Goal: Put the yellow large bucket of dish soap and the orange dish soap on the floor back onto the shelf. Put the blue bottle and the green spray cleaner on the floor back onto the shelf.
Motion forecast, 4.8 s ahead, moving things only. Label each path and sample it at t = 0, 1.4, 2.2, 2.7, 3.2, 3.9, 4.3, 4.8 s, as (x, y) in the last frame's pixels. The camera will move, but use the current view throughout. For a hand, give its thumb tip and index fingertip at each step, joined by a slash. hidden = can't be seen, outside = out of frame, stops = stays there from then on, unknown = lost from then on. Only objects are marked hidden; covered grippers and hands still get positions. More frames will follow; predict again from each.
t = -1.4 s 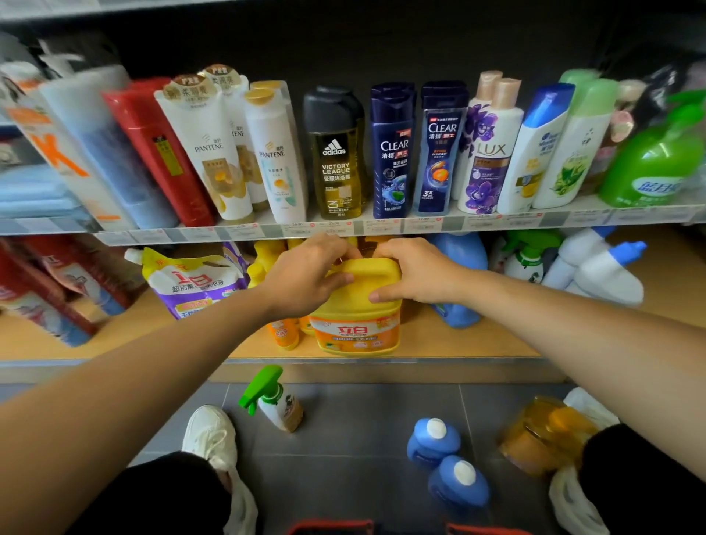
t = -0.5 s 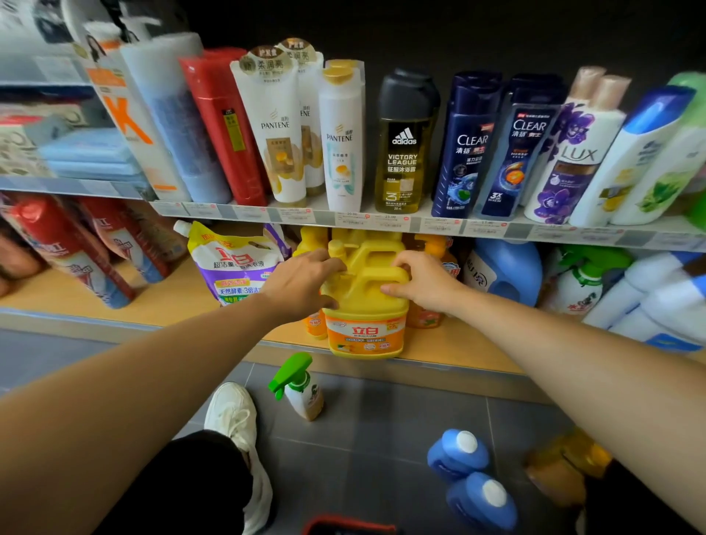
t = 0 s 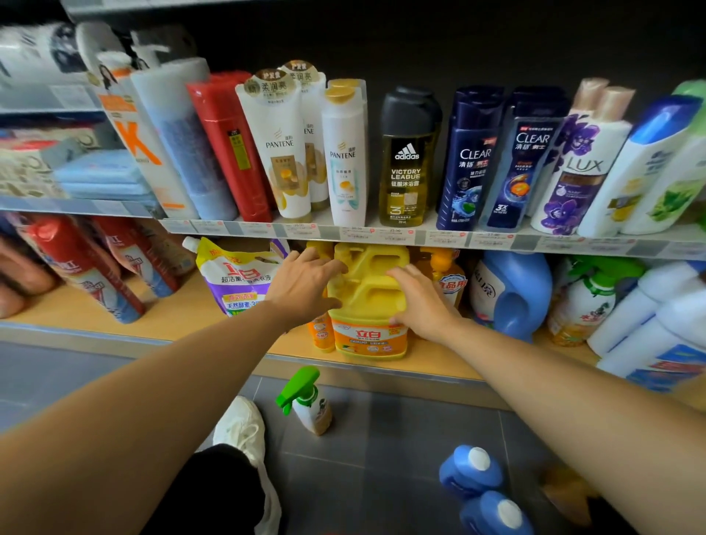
small blue bottle with white cap: (496, 516) (496, 516) outside (516, 400) (490, 344) (479, 337) stops
left hand: (343, 301)/(344, 266) (314, 380)/(314, 368) outside (428, 533)/(428, 523) (474, 368)/(450, 330) (475, 350)/(457, 326) stops
right hand: (388, 323)/(384, 274) (454, 399)/(441, 363) (518, 533)/(530, 532) (551, 377)/(550, 368) (500, 325)/(491, 310) (513, 314)/(536, 301) (542, 313)/(551, 290) (528, 320)/(549, 285)

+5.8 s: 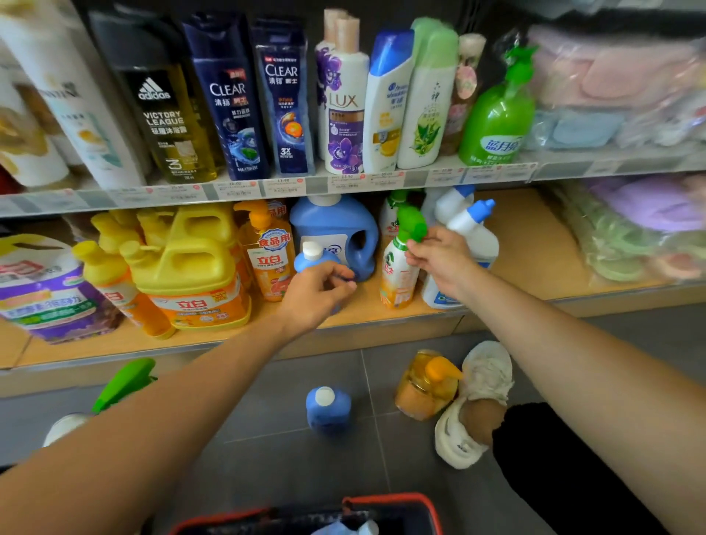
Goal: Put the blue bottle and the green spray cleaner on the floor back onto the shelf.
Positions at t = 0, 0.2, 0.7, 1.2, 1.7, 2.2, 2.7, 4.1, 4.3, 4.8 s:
spray cleaner with green trigger: (400, 261) (409, 293) (346, 368) (326, 391) (311, 376) (321, 343) (318, 324) (311, 305) (318, 297) (363, 360)
left hand: (351, 284)/(349, 278) (358, 271)/(355, 253) (354, 313)/(353, 295) (322, 304)/(331, 291) (309, 296)/(317, 281) (282, 261)/(290, 258) (266, 246)/(270, 246) (281, 263)/(262, 246) (274, 263)/(267, 270) (331, 312)/(351, 285)
right hand: (405, 246)/(410, 239) (398, 250)/(405, 245) (384, 300)/(383, 281) (374, 297)/(366, 270) (361, 295)/(354, 262) (351, 299)/(346, 278) (331, 375)/(326, 304) (333, 408)/(340, 324) (349, 367)/(370, 306) (361, 343)/(364, 274)

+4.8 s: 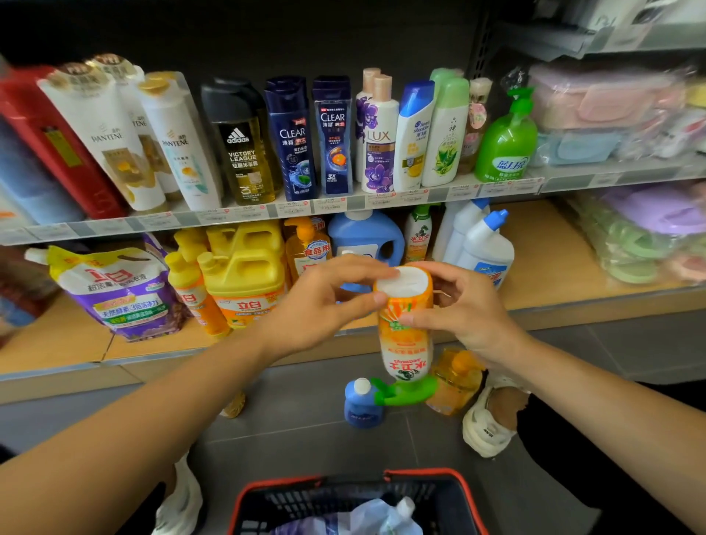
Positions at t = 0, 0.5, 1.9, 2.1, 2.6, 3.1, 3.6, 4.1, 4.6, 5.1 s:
small blue bottle with white cap: (363, 404) (363, 404) (363, 404) (363, 404) (363, 404) (363, 404) (349, 410) (279, 412) (276, 410) (272, 395)
orange dish soap pump bottle: (455, 382) (455, 382) (455, 382) (455, 382) (463, 376) (462, 360) (377, 302) (305, 290) (297, 297) (310, 288)
spray cleaner with green trigger: (405, 334) (398, 347) (422, 332) (418, 322) (406, 353) (387, 385) (377, 384) stops
left hand: (380, 297)/(394, 276) (387, 328)/(405, 299) (377, 407)/(381, 376) (393, 360)/(394, 336) (399, 335)/(399, 335) (386, 367)/(384, 366) (348, 415)/(342, 401) (289, 408)/(283, 392) (289, 417)/(284, 395) (282, 395)/(274, 383)
right hand: (404, 319)/(403, 268) (402, 331)/(389, 276) (452, 268)/(458, 275) (448, 297)/(451, 290) (466, 383)/(454, 349) (453, 340)/(457, 336) (377, 251)/(368, 240) (314, 259)/(315, 238) (296, 258)/(297, 246) (294, 249)/(308, 246)

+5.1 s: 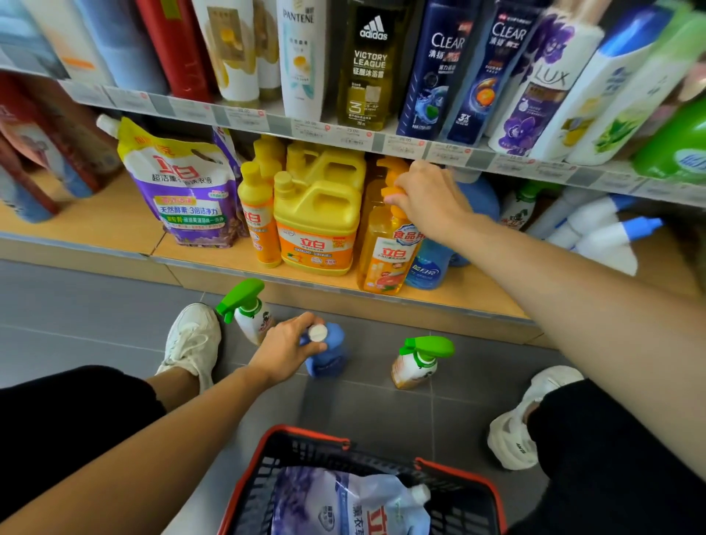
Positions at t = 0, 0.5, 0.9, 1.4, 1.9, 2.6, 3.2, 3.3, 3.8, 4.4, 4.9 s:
small blue bottle with white cap: (324, 349) (434, 298) (497, 271) (491, 265) (498, 256) (541, 254) stops
spray cleaner with green trigger: (249, 313) (249, 313) (249, 313) (261, 317) (339, 337) (349, 341) stops
spray cleaner with green trigger: (518, 206) (518, 206) (518, 206) (518, 206) (518, 206) (520, 214) (518, 218) (520, 221) (534, 277) (577, 303) (602, 273)
left hand: (325, 346)/(320, 332) (377, 271)/(379, 250) (359, 259)/(358, 231) (261, 305)/(245, 281) (341, 327)/(339, 300) (473, 253)/(488, 216) (472, 253)/(486, 218) (472, 254)/(485, 218) (533, 233)/(532, 196) (580, 216)/(574, 212) (574, 179)/(596, 161)
right hand: (386, 196)/(401, 197) (412, 308)/(407, 255) (443, 285)/(464, 257) (457, 271)/(484, 257) (464, 268)/(475, 264) (506, 208)/(534, 193) (505, 214)/(518, 214) (509, 219)/(522, 220) (523, 260)/(542, 254) (570, 255)/(585, 245) (589, 219)/(601, 200)

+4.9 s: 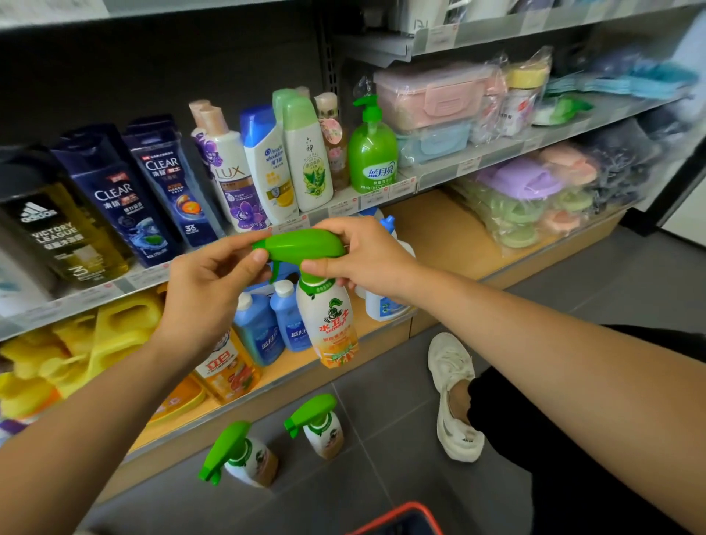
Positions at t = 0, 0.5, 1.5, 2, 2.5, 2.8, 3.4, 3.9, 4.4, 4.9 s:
spray cleaner with green trigger: (325, 304) (332, 304) (310, 315) (304, 318) (296, 312) (299, 311) (283, 310) (229, 302) (235, 324) (230, 357)
left hand: (259, 251)/(267, 230) (268, 264)/(270, 230) (296, 316)/(287, 279) (300, 329)/(318, 312) (315, 331)/(303, 298) (304, 322)/(310, 304) (299, 325)/(293, 300) (225, 301)/(254, 301) (236, 344)/(212, 349) (256, 365)/(240, 302)
right hand: (305, 264)/(305, 246) (312, 262)/(310, 246) (312, 253)/(307, 228) (299, 242)/(274, 240) (289, 254)/(295, 263) (294, 236)/(283, 243) (296, 247)/(291, 262) (288, 381)/(279, 332) (288, 332)/(286, 268) (267, 338)/(240, 290)

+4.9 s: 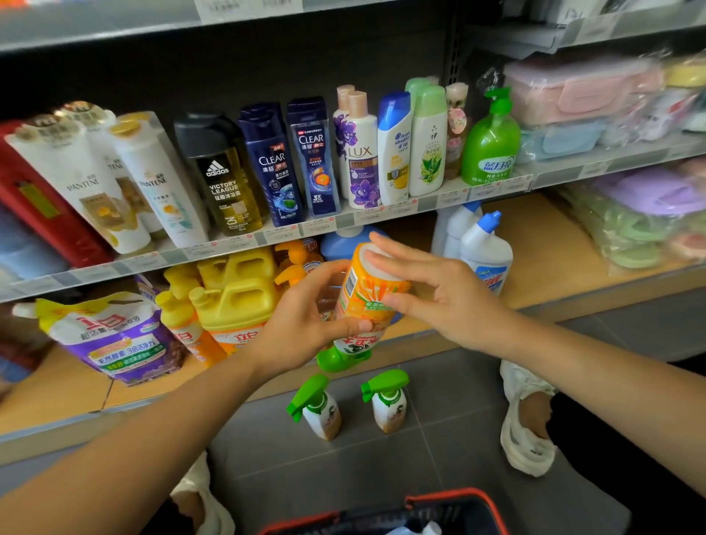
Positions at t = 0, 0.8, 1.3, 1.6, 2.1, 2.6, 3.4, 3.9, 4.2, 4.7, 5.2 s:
spray cleaner with green trigger: (388, 402) (388, 402) (388, 402) (388, 402) (388, 402) (394, 401) (375, 391) (381, 337) (387, 326) (409, 306) (449, 286)
spray cleaner with green trigger: (362, 307) (382, 309) (372, 301) (373, 279) (391, 302) (472, 332) (414, 272) (426, 275) (427, 272) (428, 264) (428, 264)
left hand: (369, 322)/(359, 266) (387, 335)/(374, 275) (375, 304)/(357, 261) (361, 268)/(339, 231) (353, 275)/(364, 297) (391, 380)/(382, 371) (381, 372)/(378, 360) (382, 312)/(379, 304) (383, 293)/(381, 287) (390, 267)/(395, 267) (364, 329)/(363, 318)
right hand: (385, 300)/(368, 254) (392, 275)/(390, 255) (418, 263)/(405, 242) (411, 366)/(399, 336) (447, 344)/(438, 314) (450, 277)/(472, 300) (428, 259)/(425, 261) (438, 261)/(432, 235) (425, 246)/(426, 227) (411, 340)/(413, 302) (433, 302)/(456, 290)

